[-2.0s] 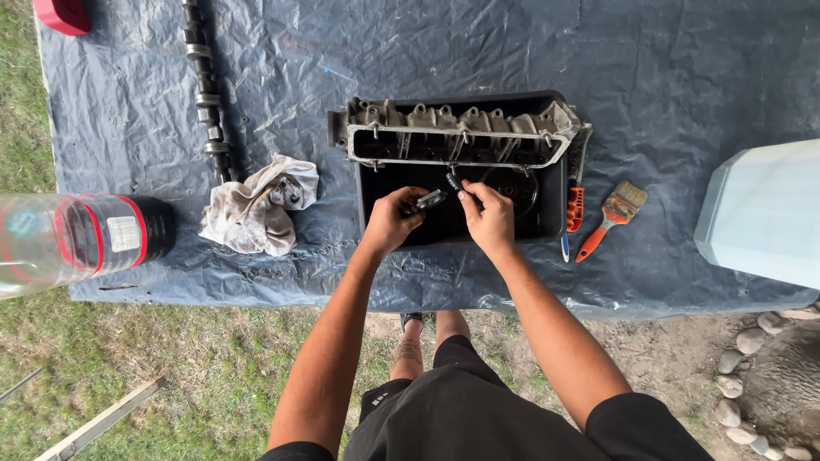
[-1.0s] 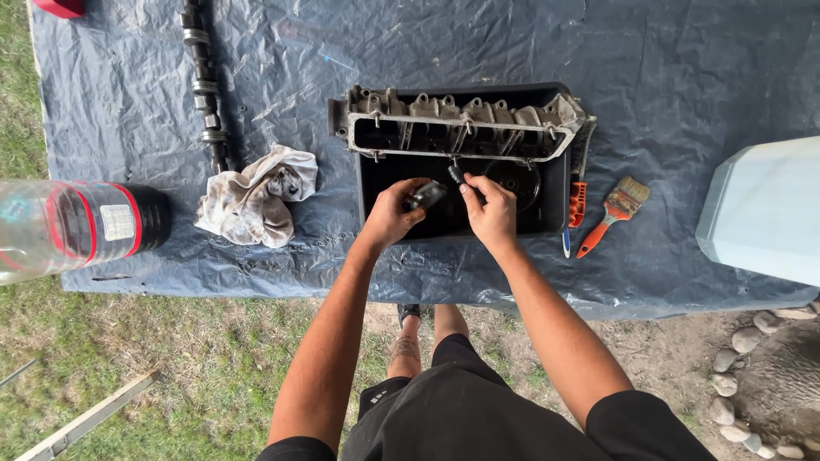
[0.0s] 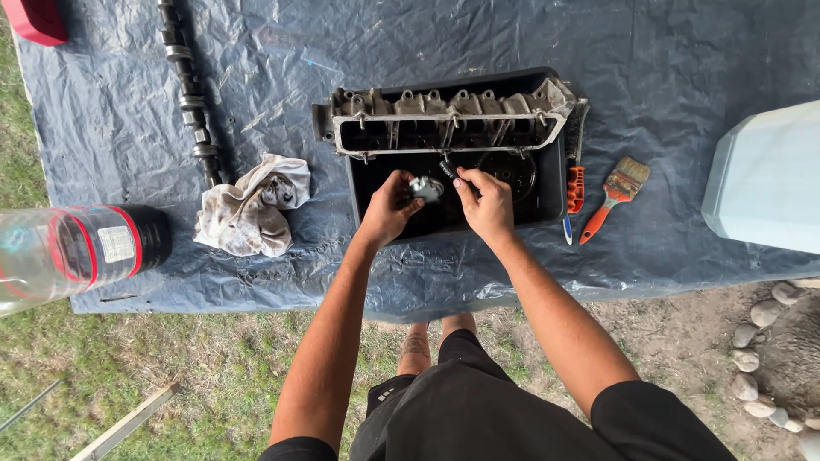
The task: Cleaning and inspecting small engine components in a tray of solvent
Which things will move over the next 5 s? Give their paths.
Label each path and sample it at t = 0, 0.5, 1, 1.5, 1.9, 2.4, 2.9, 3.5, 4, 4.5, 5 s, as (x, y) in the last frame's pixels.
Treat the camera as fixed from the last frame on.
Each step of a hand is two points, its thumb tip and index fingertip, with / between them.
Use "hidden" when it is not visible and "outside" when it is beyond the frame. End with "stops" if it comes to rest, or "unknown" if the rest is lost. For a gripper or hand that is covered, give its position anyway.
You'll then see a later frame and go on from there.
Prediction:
small metal engine flange: (425, 188) (419, 189) (416, 192) (409, 194) (405, 191) (412, 187) (413, 187) (409, 183) (410, 187) (415, 187) hidden
left hand: (427, 201)/(417, 184) (416, 201)/(396, 190) (394, 195)/(396, 194) (387, 204)/(392, 203) (388, 203)/(394, 206) (396, 199)/(400, 201) stops
right hand: (456, 179)/(456, 173) (438, 185)/(430, 171) (428, 179)/(424, 183) (427, 199)/(424, 197) (421, 203)/(419, 195) (419, 197)/(419, 188) (419, 186)/(415, 180) (417, 192)/(415, 180) (421, 192)/(417, 182) (418, 194)/(420, 182) (406, 183)/(413, 188)

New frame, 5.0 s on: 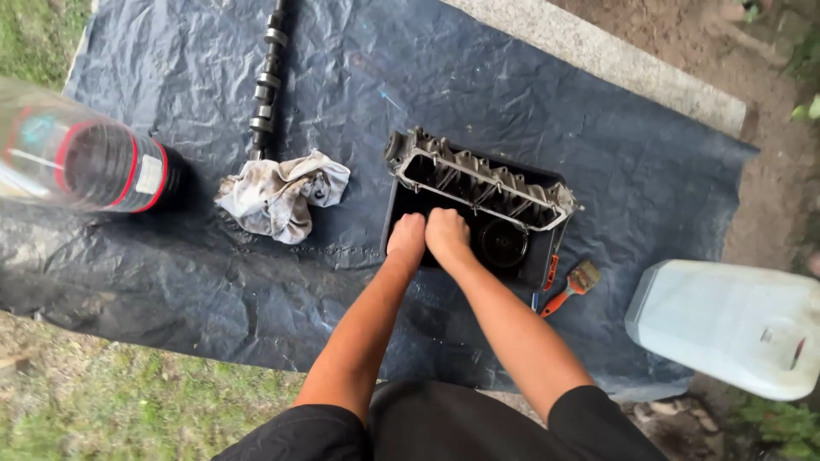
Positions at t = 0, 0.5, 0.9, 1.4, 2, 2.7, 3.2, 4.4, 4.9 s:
small metal engine flange: hidden hidden hidden hidden (446, 228) (452, 230) (438, 225) (428, 225) (431, 225)
small dark wire brush: hidden hidden hidden hidden (484, 234) (482, 237) (458, 231) (448, 237) (451, 233)
left hand: (413, 229)/(418, 232) (416, 221)/(422, 226) (416, 222)/(421, 229) (416, 233)/(419, 235) (441, 248)/(440, 220) (446, 249)/(464, 218) (430, 238)/(443, 217) (422, 239)/(415, 216) (425, 239)/(415, 212)
right hand: (436, 220)/(436, 225) (436, 220)/(436, 224) (442, 226)/(439, 223) (442, 232)/(439, 231) (489, 241)/(489, 237) (485, 244)/(484, 240) (467, 240)/(463, 230) (457, 245)/(452, 246) (458, 233)/(453, 234)

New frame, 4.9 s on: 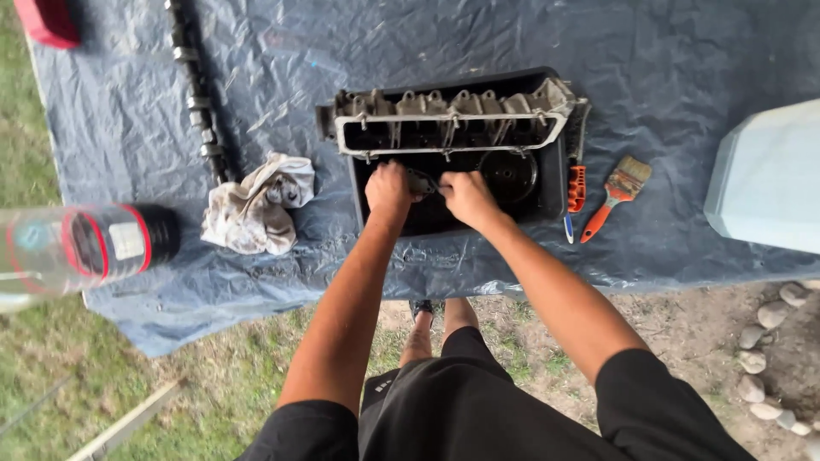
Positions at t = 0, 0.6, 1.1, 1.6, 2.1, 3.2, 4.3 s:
left hand: (416, 201)/(396, 178) (413, 198)/(397, 176) (416, 201)/(395, 176) (407, 183)/(395, 175) (420, 201)/(403, 167) (430, 211)/(416, 207) (417, 195)/(401, 183)

